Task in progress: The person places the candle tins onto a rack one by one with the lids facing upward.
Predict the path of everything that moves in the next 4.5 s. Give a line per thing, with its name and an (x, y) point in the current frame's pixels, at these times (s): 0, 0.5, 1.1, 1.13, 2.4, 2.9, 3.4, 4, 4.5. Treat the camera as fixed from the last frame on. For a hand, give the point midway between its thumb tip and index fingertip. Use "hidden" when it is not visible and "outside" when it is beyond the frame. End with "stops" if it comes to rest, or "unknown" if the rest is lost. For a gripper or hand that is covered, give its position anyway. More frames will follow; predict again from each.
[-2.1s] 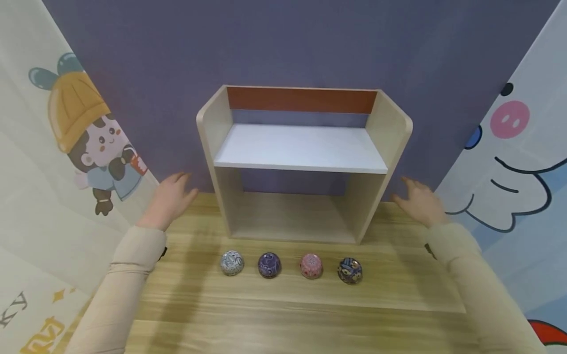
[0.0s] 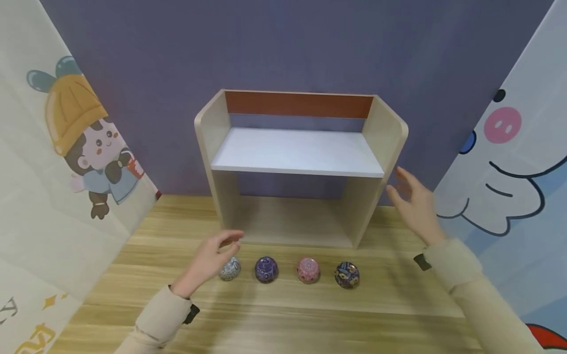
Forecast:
left hand: (242, 241) (248, 247) (254, 253) (254, 253) (244, 246) (235, 260) (233, 268) stops
right hand: (398, 176) (391, 159) (383, 157) stops

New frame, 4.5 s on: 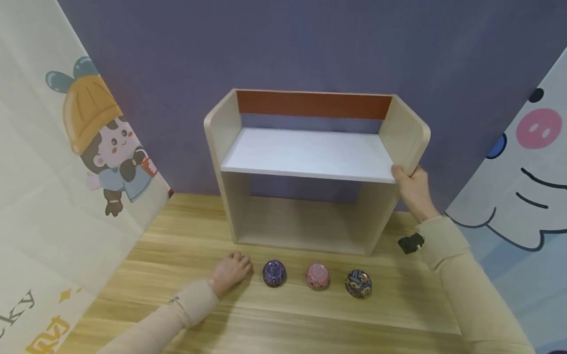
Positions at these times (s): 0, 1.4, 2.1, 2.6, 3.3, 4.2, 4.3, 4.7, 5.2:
silver-white patterned candle tin: hidden (236, 252) (243, 238) (252, 244) (254, 248) (263, 244) (264, 240) (274, 232) (293, 217)
left hand: (240, 269) (241, 250) (256, 235) (264, 242) (266, 244) (273, 240) (275, 237) (285, 228) (303, 214)

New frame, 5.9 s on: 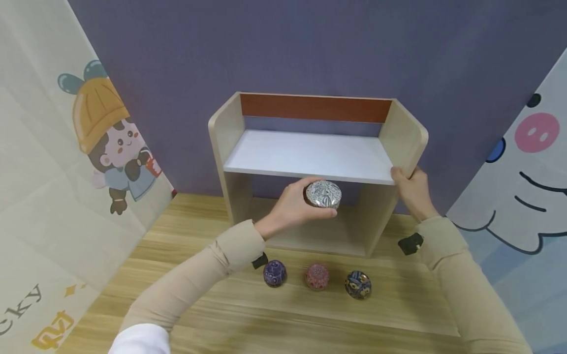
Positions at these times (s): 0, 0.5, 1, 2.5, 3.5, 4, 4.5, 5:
silver-white patterned candle tin: (323, 195) (339, 181) (356, 168) (375, 156) stops
left hand: (334, 196) (350, 182) (367, 169) (385, 154) (383, 155) unknown

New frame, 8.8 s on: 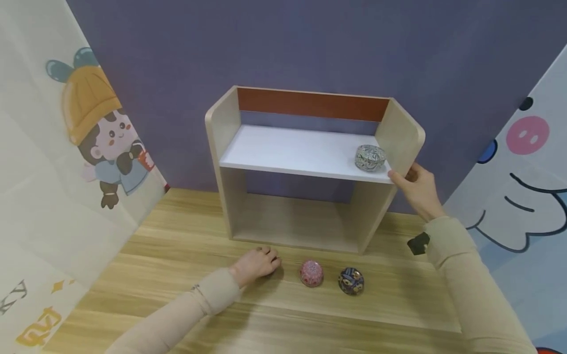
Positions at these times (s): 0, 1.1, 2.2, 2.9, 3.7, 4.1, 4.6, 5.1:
purple patterned candle tin: hidden (283, 240) (293, 234) (295, 236) (300, 230) (303, 219) (311, 199) (321, 183)
left hand: (273, 265) (292, 242) (301, 235) (303, 240) (308, 234) (311, 222) (320, 202) (329, 184)

